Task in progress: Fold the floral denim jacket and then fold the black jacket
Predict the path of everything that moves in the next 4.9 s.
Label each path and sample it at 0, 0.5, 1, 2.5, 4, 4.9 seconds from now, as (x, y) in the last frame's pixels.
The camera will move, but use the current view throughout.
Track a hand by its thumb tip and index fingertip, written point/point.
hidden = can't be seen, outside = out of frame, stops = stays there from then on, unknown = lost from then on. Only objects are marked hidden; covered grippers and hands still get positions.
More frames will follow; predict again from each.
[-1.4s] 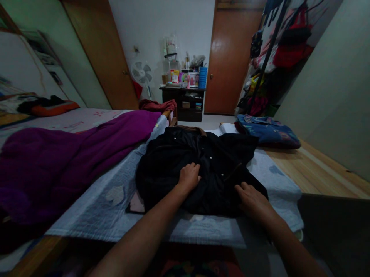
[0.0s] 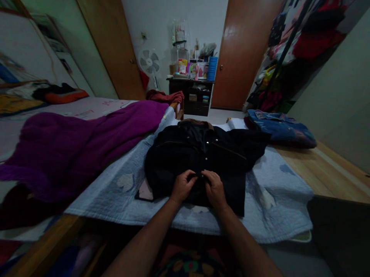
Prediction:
left hand: (197, 177)/(198, 177) (193, 166)/(191, 166) (198, 179)/(199, 176) (196, 184)/(202, 181) (196, 196)/(199, 196) (199, 167)/(202, 168)
right hand: (207, 180)/(200, 174) (201, 187)/(196, 184) (203, 183)/(201, 183) (203, 183)/(201, 184) (211, 159)/(210, 156) (206, 170)/(212, 164)

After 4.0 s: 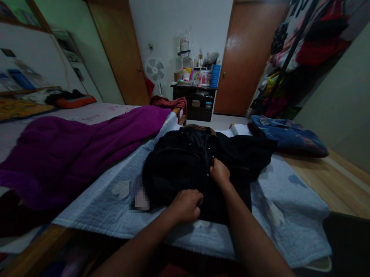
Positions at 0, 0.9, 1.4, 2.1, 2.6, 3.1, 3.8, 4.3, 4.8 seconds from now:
left hand: (195, 207)/(199, 207) (200, 175)/(203, 176) (201, 175)/(203, 177) (202, 177)/(205, 178) (201, 176)/(206, 178) (200, 178)/(205, 180) (200, 177)/(205, 179) (199, 178)/(204, 177) (200, 176)/(205, 174)
right hand: (212, 166)/(212, 163) (207, 178)/(214, 172) (208, 175)/(209, 177) (209, 173)/(210, 175) (208, 171)/(209, 177) (205, 174)/(210, 178) (202, 175)/(208, 178) (205, 176)/(209, 179) (206, 174)/(207, 177)

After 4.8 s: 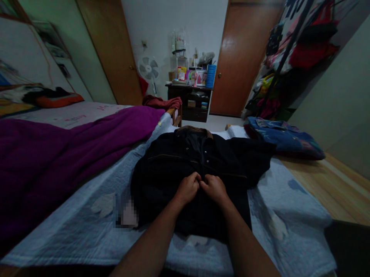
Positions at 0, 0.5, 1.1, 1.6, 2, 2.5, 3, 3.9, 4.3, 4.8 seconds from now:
left hand: (196, 184)/(202, 182) (197, 178)/(202, 177) (201, 168)/(206, 162) (204, 159)/(203, 163) (212, 163)/(209, 162) (210, 150)/(214, 141) (203, 157)/(201, 149) (203, 168)/(205, 166) stops
right hand: (202, 182)/(204, 185) (206, 167)/(206, 167) (212, 164)/(210, 161) (215, 163)/(214, 164) (218, 161)/(215, 159) (217, 159)/(218, 152) (211, 163)/(212, 161) (210, 163)/(211, 163) (211, 159)/(211, 160) (212, 157)/(211, 158)

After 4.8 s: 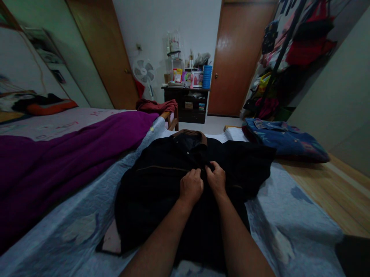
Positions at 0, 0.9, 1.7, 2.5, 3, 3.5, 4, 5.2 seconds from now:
left hand: (199, 178)/(200, 173) (200, 176)/(203, 174) (201, 176)/(203, 174) (195, 176)/(200, 172) (196, 173)/(197, 168) (195, 166)/(191, 159) (196, 168)/(194, 161) (197, 171)/(197, 159)
right hand: (207, 165)/(206, 165) (207, 166)/(206, 163) (206, 166)/(205, 163) (204, 173)/(204, 165) (204, 173)/(202, 165) (199, 167)/(198, 171) (196, 159)/(196, 157) (208, 154)/(208, 152)

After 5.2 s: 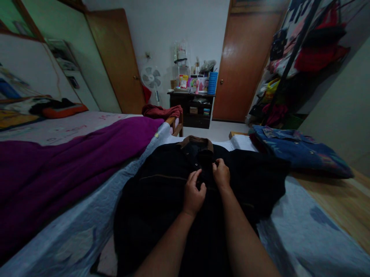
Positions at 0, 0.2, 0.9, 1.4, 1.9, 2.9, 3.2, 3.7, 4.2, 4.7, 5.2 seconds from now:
left hand: (203, 183)/(203, 170) (203, 182)/(203, 171) (202, 166)/(198, 164) (204, 164)/(201, 161) (207, 165)/(203, 162) (201, 165)/(205, 161) (201, 166)/(205, 161) (200, 168)/(205, 162) (199, 169)/(203, 162) (197, 162)/(199, 161) (199, 161)/(198, 160)
right hand: (214, 164)/(214, 161) (214, 164)/(212, 161) (209, 163)/(209, 166) (213, 162)/(211, 163) (209, 163)/(207, 164) (209, 164)/(206, 163) (202, 165)/(206, 166) (206, 165)/(206, 167) (204, 165)/(206, 168) (203, 166)/(204, 169) (202, 168)/(202, 170)

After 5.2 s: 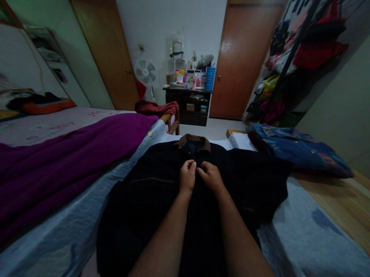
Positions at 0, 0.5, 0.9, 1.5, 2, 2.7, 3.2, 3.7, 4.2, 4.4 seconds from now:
left hand: (195, 162)/(195, 161) (196, 170)/(197, 160) (202, 176)/(202, 155) (199, 161)/(198, 156) (201, 167)/(204, 154) (202, 168)/(206, 156) (203, 168)/(207, 156) (207, 170)/(210, 163) (203, 168)/(208, 163) (202, 169)/(204, 159)
right hand: (199, 169)/(199, 172) (207, 163)/(203, 163) (204, 159)/(199, 164) (212, 157)/(213, 161) (213, 159)/(214, 158) (210, 160)/(209, 158) (209, 160)/(209, 159) (207, 155)/(208, 166) (207, 159)/(209, 168) (205, 162)/(210, 169)

